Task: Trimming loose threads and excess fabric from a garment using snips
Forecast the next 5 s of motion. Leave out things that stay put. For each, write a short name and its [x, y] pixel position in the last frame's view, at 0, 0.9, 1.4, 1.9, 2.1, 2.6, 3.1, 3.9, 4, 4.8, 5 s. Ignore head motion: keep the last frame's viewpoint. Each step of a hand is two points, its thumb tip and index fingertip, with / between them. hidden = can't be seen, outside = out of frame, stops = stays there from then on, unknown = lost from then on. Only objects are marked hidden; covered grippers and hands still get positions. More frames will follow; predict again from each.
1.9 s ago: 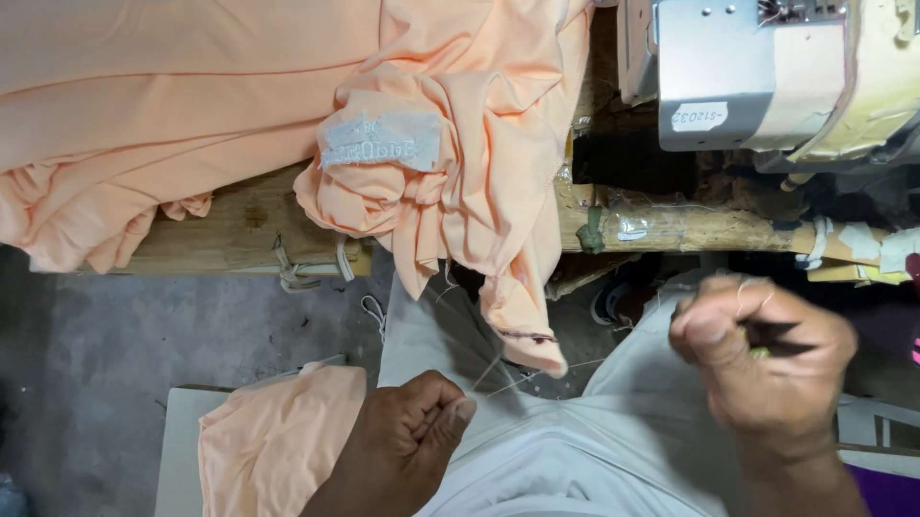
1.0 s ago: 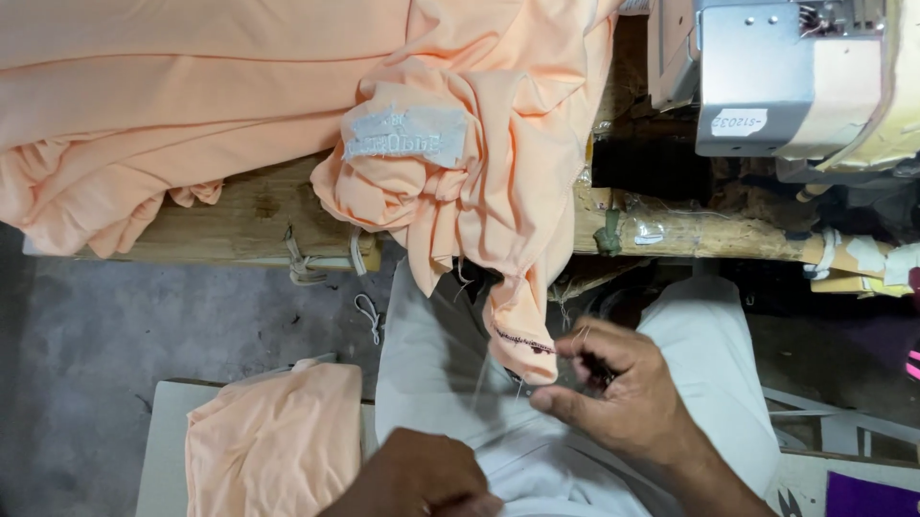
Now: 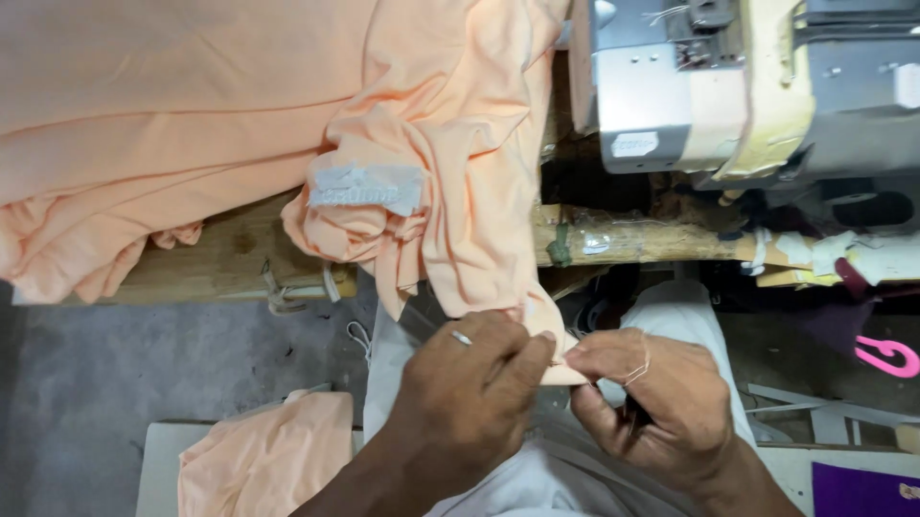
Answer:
black thread snips with yellow-green handle: [634, 414] [683, 307] [664, 346] [616, 346] [620, 343] [614, 345] [612, 345] [583, 337] [584, 332] [681, 379] [649, 386]
loose pale thread: [635, 368] [599, 273] [707, 335] [674, 339] [677, 336] [671, 339] [664, 338] [648, 340] [654, 341] [688, 334] [661, 329]
left hand: [531, 372]/[552, 342] [533, 318]/[552, 338] [546, 323]/[571, 321] [554, 331]/[576, 341] [548, 330]/[569, 346] [551, 328]/[558, 350] [549, 329]/[558, 350] [554, 329]/[556, 353] [554, 328]/[555, 350] [552, 336]/[560, 351] [556, 335]/[571, 347]
right hand: [584, 373]/[576, 361] [610, 290]/[613, 270] [629, 343]/[654, 292] [589, 346]/[600, 318] [590, 343]/[601, 313] [589, 346]/[597, 317] [584, 344]/[592, 316] [577, 344]/[577, 321] [576, 342]/[580, 316] [578, 366]/[613, 318] [587, 342]/[588, 320]

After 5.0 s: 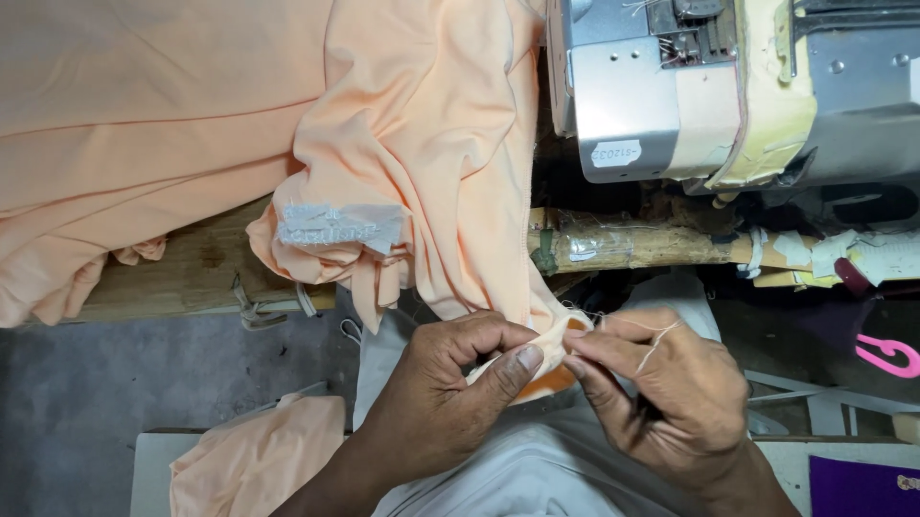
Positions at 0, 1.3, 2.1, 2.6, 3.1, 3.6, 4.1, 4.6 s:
black thread snips with yellow-green handle: [641, 404] [642, 378] [597, 364] [595, 358] [586, 351] [566, 344] [633, 366] [631, 391]
loose pale thread: [653, 342] [640, 302] [603, 322] [590, 306] [594, 309] [586, 315] [599, 302] [583, 302]
left hand: [541, 351]/[558, 360] [526, 344]/[546, 346] [531, 345]/[554, 344] [536, 334]/[552, 355] [540, 325]/[542, 361] [541, 334]/[550, 355] [537, 336]/[544, 358] [538, 342]/[556, 356]
right hand: [575, 356]/[575, 332] [619, 414]/[597, 308] [565, 364]/[577, 319] [565, 351]/[572, 313] [557, 351]/[570, 312] [561, 348]/[562, 324] [568, 359]/[599, 313] [563, 357]/[561, 338]

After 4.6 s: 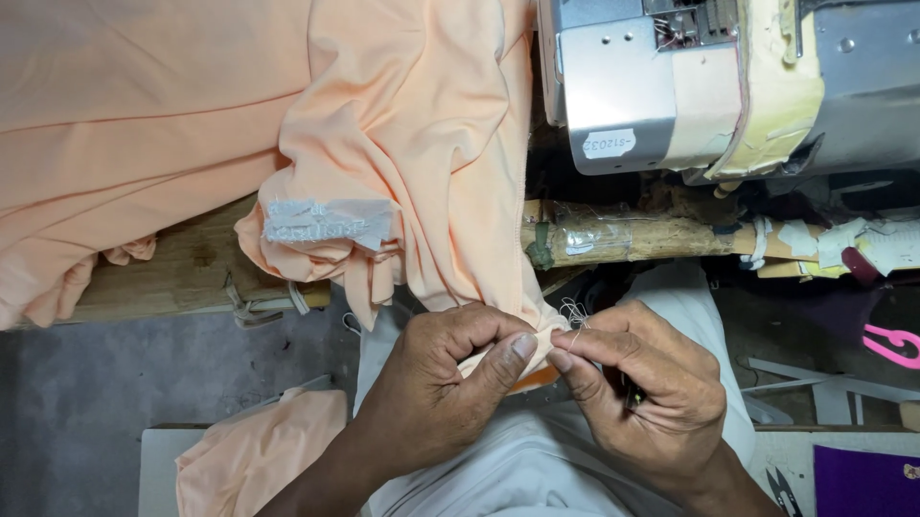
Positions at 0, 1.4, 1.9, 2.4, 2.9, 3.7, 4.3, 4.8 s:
black thread snips with yellow-green handle: [628, 389] [601, 359] [603, 368] [572, 453] [606, 425] [635, 386] [716, 307] [621, 381]
loose pale thread: [572, 310] [572, 310] [572, 310] [572, 310] [572, 310] [582, 328] [612, 312] hidden
left hand: [532, 341]/[551, 354] [500, 325]/[511, 351] [509, 346]/[513, 348] [496, 345]/[495, 315] [527, 372]/[509, 299] [550, 375]/[533, 297] [550, 374]/[540, 292] [549, 402]/[548, 304]
right hand: [559, 355]/[556, 335] [579, 367]/[576, 295] [535, 363]/[541, 308] [543, 411]/[537, 390] [547, 376]/[563, 356] [588, 346]/[589, 341] [674, 261]/[680, 274] [598, 392]/[607, 333]

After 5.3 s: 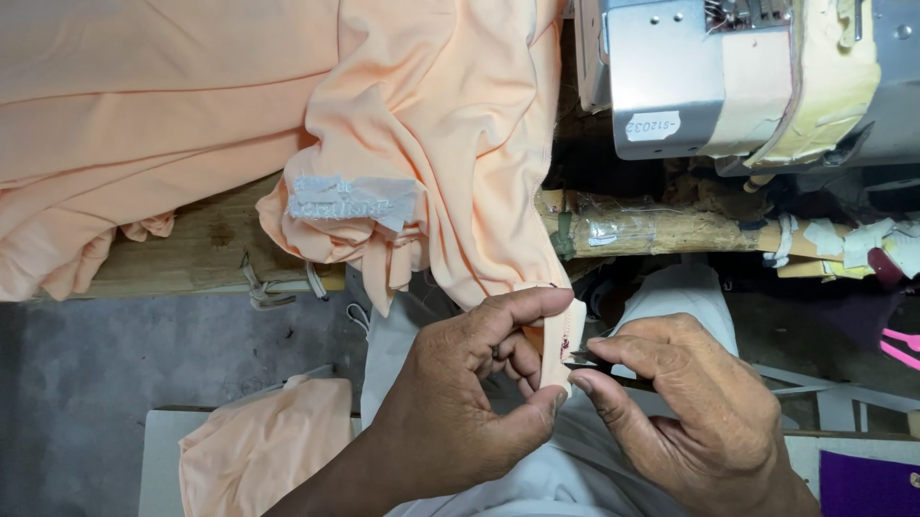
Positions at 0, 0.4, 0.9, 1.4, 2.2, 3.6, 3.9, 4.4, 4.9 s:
black thread snips with yellow-green handle: [611, 369] [611, 367] [651, 403] [629, 372] [773, 284] [597, 367] [599, 371] [693, 364] [763, 372]
loose pale thread: hidden hidden hidden hidden [610, 338] hidden hidden hidden [630, 373]
left hand: [560, 392]/[569, 299] [559, 389]/[568, 297] [542, 371]/[557, 287] [551, 380]/[562, 296] [537, 389]/[573, 312] [539, 403]/[562, 302] [538, 399]/[562, 303] [534, 394]/[557, 300] [526, 393]/[554, 305]
right hand: [581, 375]/[598, 347] [581, 374]/[595, 344] [608, 423]/[616, 373] [558, 373]/[564, 325] [702, 263]/[689, 275] [563, 373]/[575, 339] [567, 383]/[578, 344] [643, 399]/[623, 304] [688, 383]/[668, 393]

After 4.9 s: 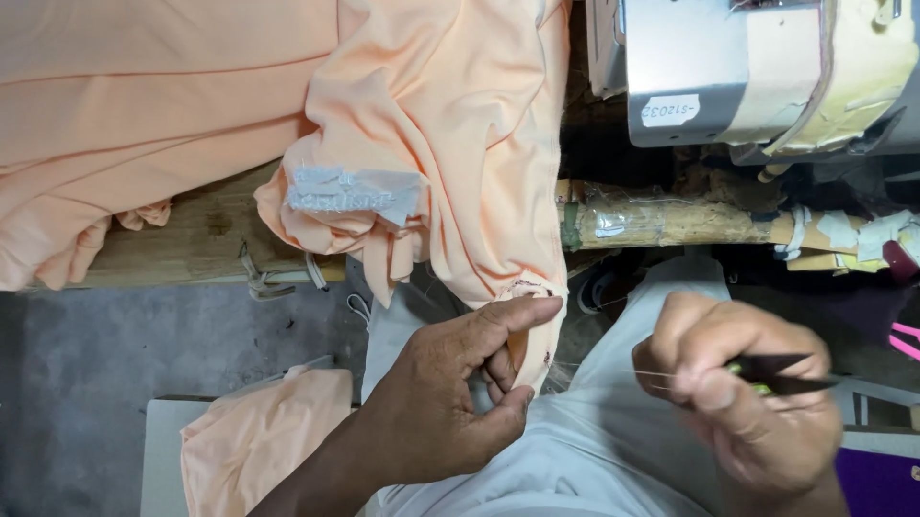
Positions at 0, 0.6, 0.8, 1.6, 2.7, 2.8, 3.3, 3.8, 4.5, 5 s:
black thread snips with yellow-green handle: [769, 373] [790, 300] [764, 306] [637, 392] [692, 337] [693, 324] [668, 313] [637, 346] [683, 361] [656, 371]
loose pale thread: [632, 373] [570, 370] [614, 322] hidden hidden hidden hidden hidden hidden hidden
left hand: [525, 390]/[556, 302] [527, 395]/[555, 300] [543, 397]/[556, 298] [556, 404]/[581, 316] [568, 351]/[558, 350] [566, 348]/[564, 351] [564, 323]/[579, 336] [567, 327]/[584, 329] [560, 318]/[576, 341] [571, 327]/[565, 359]
right hand: [692, 384]/[671, 393] [738, 289]/[726, 303] [695, 283]/[691, 281] [582, 360]/[588, 369] [634, 331]/[627, 346] [636, 317]/[628, 336] [613, 308]/[608, 266] [598, 336]/[618, 291] [621, 358]/[629, 292] [602, 342]/[596, 342]

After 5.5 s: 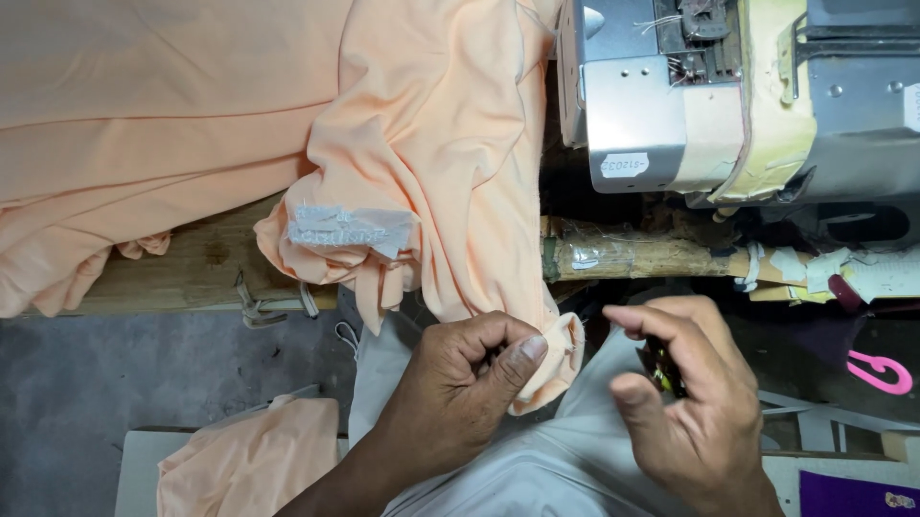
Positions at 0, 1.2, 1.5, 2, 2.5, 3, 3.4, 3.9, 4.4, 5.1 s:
black thread snips with yellow-green handle: [663, 368] [607, 380] [602, 380] [667, 394] [644, 392] [659, 395] [639, 388] [650, 388] [648, 403] [744, 298]
left hand: [543, 344]/[546, 371] [551, 349]/[553, 376] [549, 345]/[546, 379] [546, 351]/[548, 379] [556, 359]/[558, 376] [559, 359]/[557, 378] [559, 365]/[558, 380] [554, 366]/[553, 381] [564, 385]/[567, 377] [553, 377]/[556, 390]
right hand: [616, 378]/[615, 320] [565, 369]/[585, 344] [561, 369]/[582, 344] [593, 377]/[614, 329] [572, 367]/[578, 369] [586, 378]/[603, 375] [570, 372]/[584, 379] [590, 373]/[603, 377] [579, 392]/[593, 393] [687, 290]/[677, 307]

